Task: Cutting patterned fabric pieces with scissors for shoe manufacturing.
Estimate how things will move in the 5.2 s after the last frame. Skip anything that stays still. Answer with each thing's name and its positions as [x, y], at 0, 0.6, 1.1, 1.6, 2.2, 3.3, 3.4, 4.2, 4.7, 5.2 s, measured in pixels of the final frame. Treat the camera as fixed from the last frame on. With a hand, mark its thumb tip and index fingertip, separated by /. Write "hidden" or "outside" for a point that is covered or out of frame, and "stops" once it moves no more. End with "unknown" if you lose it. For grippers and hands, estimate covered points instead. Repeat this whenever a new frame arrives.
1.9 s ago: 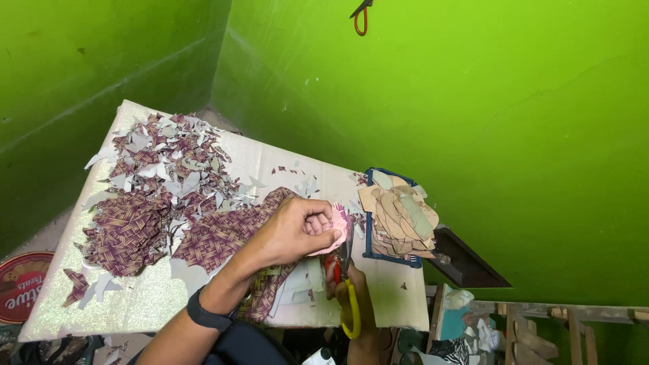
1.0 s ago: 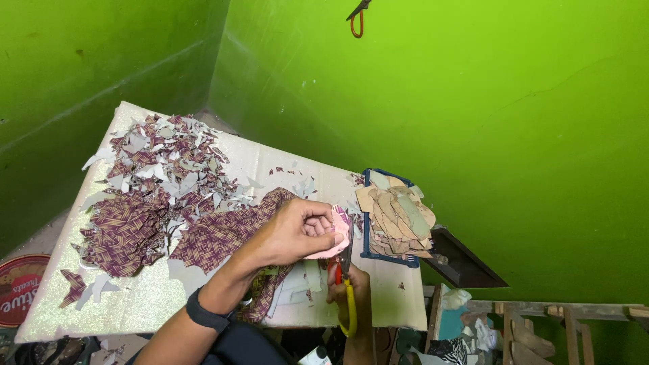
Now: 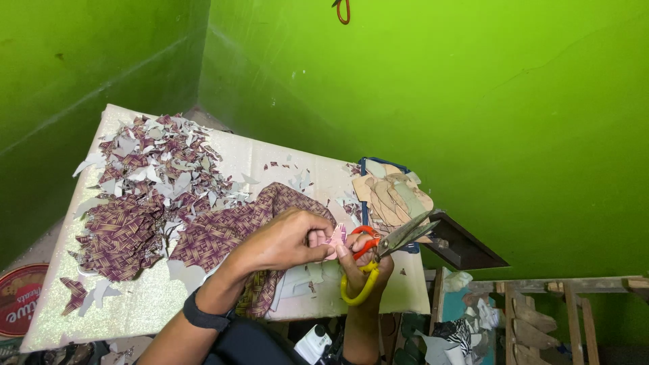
scissors with red and yellow handles: [377, 251] [352, 263] [340, 270] [341, 270] [345, 268] [380, 259] [385, 259] [396, 248] [407, 261] [391, 269]
pink pattern template: [337, 241] [333, 235] [330, 237] [328, 237] [335, 243] [357, 244] [355, 247] [365, 263] [366, 254] [359, 260]
small patterned fabric cutout: [342, 233] [342, 222] hidden hidden hidden [360, 241] [360, 242] [374, 268] [375, 254] [366, 262]
left hand: [328, 253]/[327, 245] [337, 228]/[335, 226] [333, 232]/[332, 228] [333, 230]/[329, 226] [340, 236]/[338, 231] [351, 242]/[353, 227] [351, 246]/[354, 231] [373, 275]/[374, 255] [376, 266]/[375, 241] [373, 268]/[373, 240]
right hand: [340, 250]/[358, 246] [344, 264]/[336, 258] [339, 281]/[324, 273] [329, 271]/[329, 278] [339, 278]/[330, 284] [359, 251]/[370, 252] [363, 251]/[375, 252] [371, 247]/[383, 245] [381, 265]/[390, 261] [367, 267]/[377, 263]

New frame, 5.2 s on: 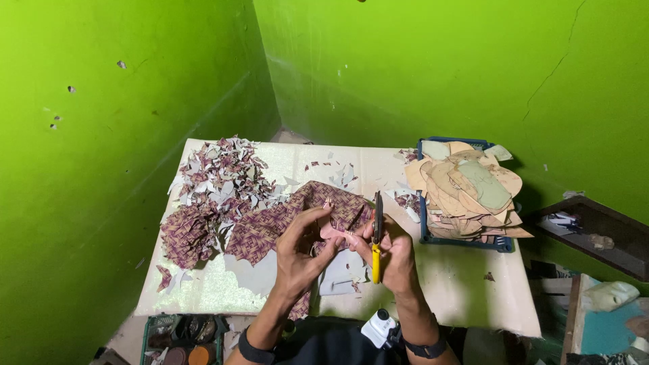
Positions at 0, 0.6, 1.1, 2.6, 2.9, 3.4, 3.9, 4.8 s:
scissors with red and yellow handles: [377, 241] [360, 244] [369, 266] hidden [365, 260] stops
pink pattern template: [331, 232] [310, 230] [298, 251] [249, 258] [221, 240] [216, 218] [227, 237] [307, 263]
small patterned fabric cutout: [340, 234] [304, 220] [292, 247] [240, 258] [210, 243] [185, 219] hidden hidden
left hand: [340, 239]/[329, 209] [307, 229]/[303, 207] [294, 252]/[290, 240] [242, 262]/[241, 252] [206, 251]/[207, 244] [176, 216]/[178, 214] [218, 234]/[220, 238] [299, 258]/[295, 264]
right hand: [354, 240]/[364, 236] [349, 255]/[366, 245] [372, 276]/[379, 270] [259, 256]/[256, 255] [231, 241]/[229, 237] [219, 220]/[225, 218] [233, 242]/[238, 243] [380, 273]/[386, 265]

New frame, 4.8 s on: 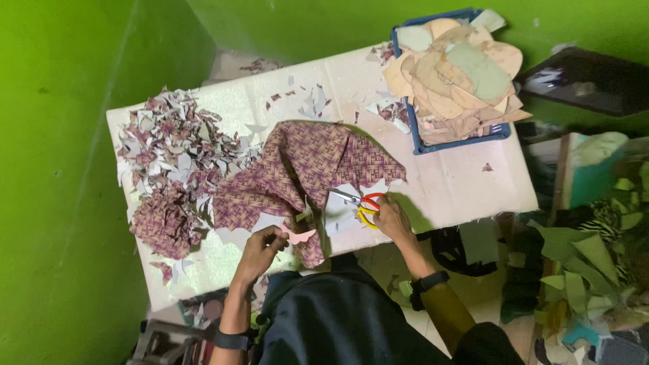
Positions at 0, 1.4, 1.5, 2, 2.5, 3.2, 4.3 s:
scissors with red and yellow handles: [361, 204] [357, 197] [358, 199] [359, 195] [342, 189] [341, 184] [354, 228]
pink pattern template: [297, 236] [348, 209] [348, 209] [353, 210] [342, 217] hidden hidden
left hand: [286, 234]/[284, 241] [314, 210]/[303, 196] [307, 205]/[305, 199] [278, 226]/[269, 235] [288, 192]/[297, 189] [263, 191]/[271, 187] [224, 194]/[237, 185]
right hand: [375, 215]/[380, 204] [352, 216]/[358, 209] [353, 215]/[361, 209] [354, 210]/[362, 201] [343, 215]/[347, 211] [340, 201]/[347, 190] [362, 239]/[363, 223]

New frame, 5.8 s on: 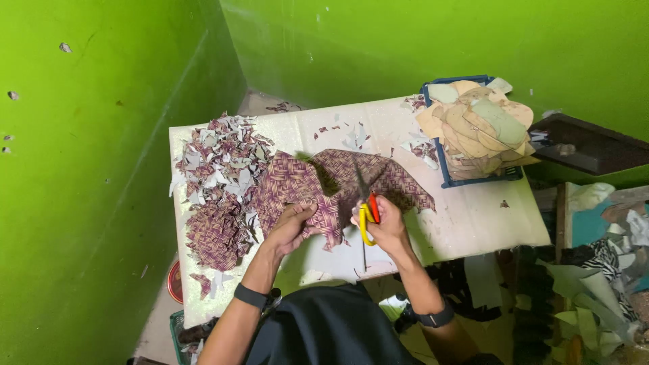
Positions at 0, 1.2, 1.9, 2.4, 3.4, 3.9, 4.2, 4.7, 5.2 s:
scissors with red and yellow handles: [365, 203] [344, 185] [351, 186] [343, 199] [379, 183] [385, 175] [385, 174] [370, 184] [374, 187]
pink pattern template: hidden hidden [323, 207] [323, 205] [339, 199] [339, 191] [339, 193] [340, 204] [337, 206]
left hand: [315, 207]/[319, 212] [317, 206]/[326, 204] [307, 204]/[320, 195] [314, 205]/[315, 189] [327, 201]/[326, 184] [329, 230]/[324, 189] [334, 240]/[340, 207] [335, 205]/[337, 200] [332, 204]/[333, 200]
right hand: [355, 219]/[360, 205] [335, 204]/[341, 194] [340, 204]/[343, 192] [338, 216]/[339, 206] [349, 202]/[365, 192] [352, 197]/[369, 190] [353, 200]/[370, 191] [349, 208]/[363, 193] [349, 209]/[363, 197]

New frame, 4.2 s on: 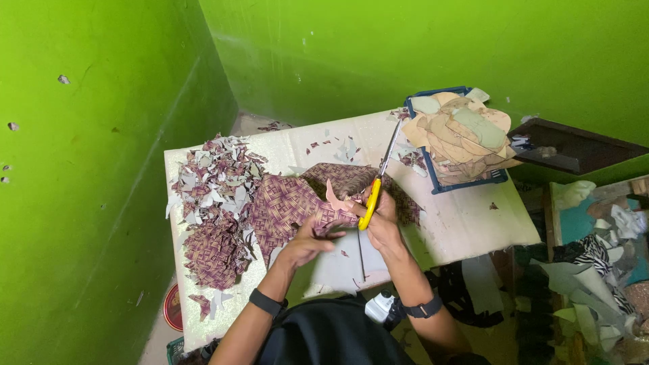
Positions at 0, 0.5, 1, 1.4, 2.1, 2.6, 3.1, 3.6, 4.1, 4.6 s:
scissors with red and yellow handles: [378, 179] [365, 190] [369, 192] [376, 192] [378, 191] [389, 192] [403, 227] [391, 216] [384, 202] [383, 204]
pink pattern template: [336, 200] [338, 211] [335, 212] [335, 212] [335, 211] [346, 212] [364, 164] [370, 162] [377, 164] [385, 165]
large purple patterned fabric sheet: [317, 193] [318, 192] [319, 192] [319, 191] [319, 190] [326, 193] [336, 184] [348, 188] [354, 196] [363, 197]
left hand: [334, 246]/[337, 214] [333, 212]/[334, 207] [330, 211]/[330, 207] [328, 209]/[330, 208] [334, 214]/[331, 208] [347, 219]/[344, 209] [371, 168]/[358, 170] [377, 167]/[364, 172] [385, 166]/[374, 176] [393, 165]/[379, 179]
right hand: [349, 206]/[365, 197] [346, 214]/[359, 199] [346, 215]/[359, 202] [352, 212]/[367, 201] [350, 214]/[367, 204] [362, 212]/[377, 204] [413, 218]/[397, 232] [396, 224]/[389, 235] [388, 205]/[375, 211] [382, 210]/[380, 214]

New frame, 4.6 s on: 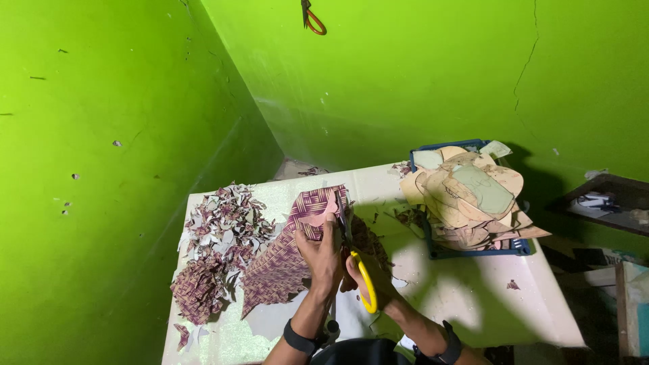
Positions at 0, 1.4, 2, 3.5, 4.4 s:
scissors with red and yellow handles: [351, 253] [359, 256] [360, 254] [377, 280] [385, 297]
pink pattern template: [322, 215] [331, 220] [329, 218] [324, 250] [331, 273]
large purple patterned fabric sheet: [294, 245] [297, 247] [295, 247] [295, 245] [311, 249]
left hand: [329, 215]/[317, 228] [335, 223]/[323, 230] [332, 222]/[322, 227] [322, 254]/[320, 236] [321, 283]/[320, 247]
right hand: [345, 259]/[349, 264] [361, 260]/[350, 272] [365, 261]/[357, 278] [396, 289]/[386, 304] [402, 313]/[409, 318]

